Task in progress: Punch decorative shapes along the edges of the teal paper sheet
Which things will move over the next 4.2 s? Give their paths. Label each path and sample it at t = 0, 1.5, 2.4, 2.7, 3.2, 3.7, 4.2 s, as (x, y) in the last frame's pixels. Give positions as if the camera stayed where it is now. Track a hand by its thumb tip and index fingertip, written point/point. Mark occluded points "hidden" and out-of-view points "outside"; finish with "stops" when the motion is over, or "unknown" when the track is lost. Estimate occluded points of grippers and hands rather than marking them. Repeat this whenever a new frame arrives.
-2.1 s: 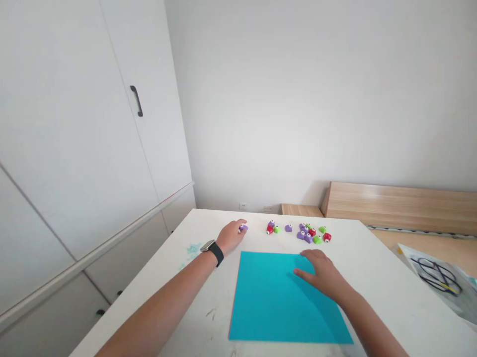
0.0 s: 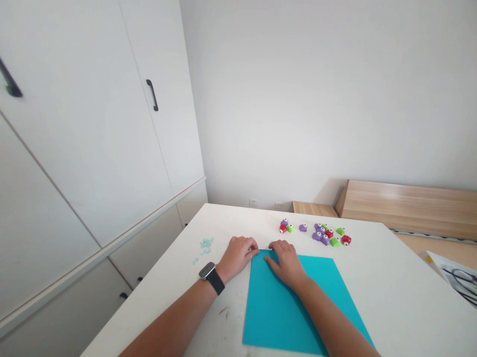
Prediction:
left hand: (261, 250)/(258, 252) (263, 247)/(263, 246) (250, 252)/(253, 245) (252, 253)/(256, 246) stops
right hand: (268, 258)/(269, 251) (270, 253)/(270, 253) (267, 248)/(268, 254) stops

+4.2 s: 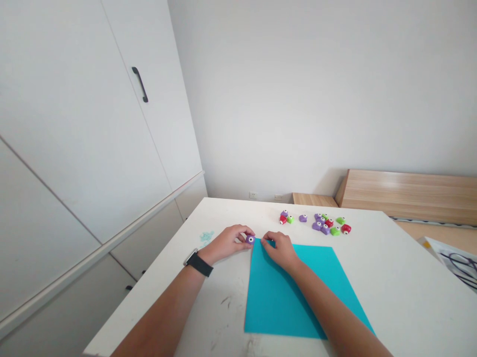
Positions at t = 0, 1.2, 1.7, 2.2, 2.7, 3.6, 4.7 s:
purple one-eyed craft punch: (250, 239) (256, 238) stops
left hand: (253, 247)/(255, 238) (259, 244)/(260, 234) (261, 238)/(262, 236) stops

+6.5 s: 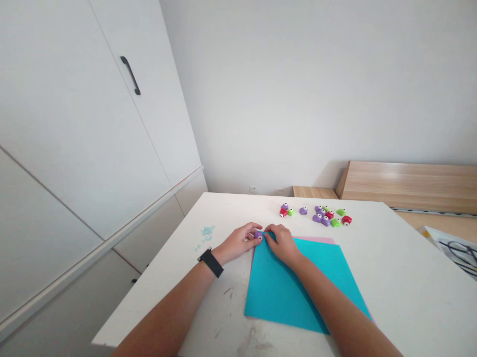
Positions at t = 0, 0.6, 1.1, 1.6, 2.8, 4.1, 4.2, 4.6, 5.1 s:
purple one-eyed craft punch: (258, 234) (256, 235) (256, 236) (256, 234) (223, 211) (207, 204) (206, 203) (205, 200) (203, 204)
left hand: (264, 241)/(264, 230) (260, 241)/(261, 233) (260, 239)/(262, 233) (262, 241)/(262, 234) (226, 214)/(226, 209) (217, 207)/(214, 206) (216, 203)/(213, 207) (212, 198)/(210, 205) (211, 205)/(208, 206)
right hand: (267, 235)/(265, 233) (264, 241)/(263, 238) (261, 245)/(263, 236) (263, 245)/(270, 222) (264, 242)/(265, 235) (269, 240)/(266, 240) stops

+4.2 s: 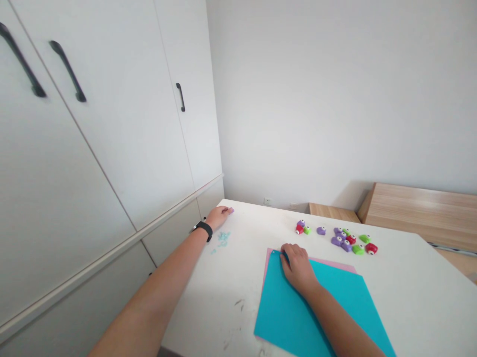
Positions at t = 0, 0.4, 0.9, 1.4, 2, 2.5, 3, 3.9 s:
red one-eyed craft punch: (300, 229) (300, 229) (300, 229) (300, 229) (300, 229) (300, 229) (297, 227) (268, 251)
left hand: (235, 210)/(232, 213) (232, 205)/(229, 212) (230, 212)/(227, 212) (229, 209)/(227, 211) (237, 206)/(234, 202) (298, 233)/(304, 227) (298, 233)/(301, 229) (272, 259)/(272, 249)

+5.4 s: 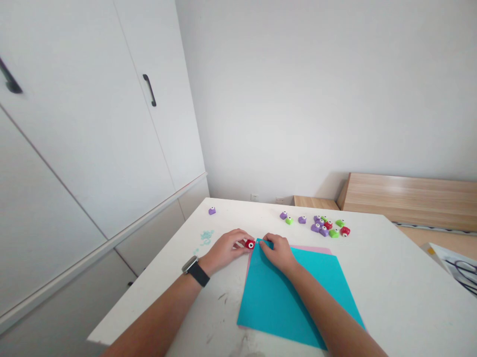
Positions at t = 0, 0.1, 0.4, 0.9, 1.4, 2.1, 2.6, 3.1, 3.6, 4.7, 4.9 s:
left hand: (252, 250)/(255, 243) (253, 250)/(255, 242) (252, 251)/(255, 242) (252, 252)/(253, 242) (250, 253)/(253, 243) (253, 253)/(254, 242) (256, 247)/(258, 243) (261, 253)/(261, 245) (259, 249)/(260, 244) stops

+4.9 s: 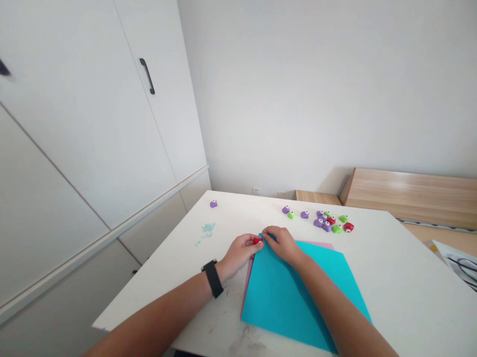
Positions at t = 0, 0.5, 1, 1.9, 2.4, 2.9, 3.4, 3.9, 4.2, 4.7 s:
red one-eyed craft punch: (256, 240) (257, 241) (253, 234) (207, 215) (211, 217) (217, 224) stops
green one-eyed craft punch: (291, 215) (291, 215) (291, 215) (291, 215) (291, 215) (291, 215) (291, 215) (291, 215) (283, 216) (246, 236)
left hand: (265, 244)/(263, 242) (265, 245)/(264, 241) (256, 233)/(258, 234) (211, 212)/(212, 216) (214, 214)/(214, 216) (220, 217)/(219, 215) (281, 220)/(288, 213) (291, 216)/(292, 217) (282, 218)/(285, 214) (246, 239)/(248, 235)

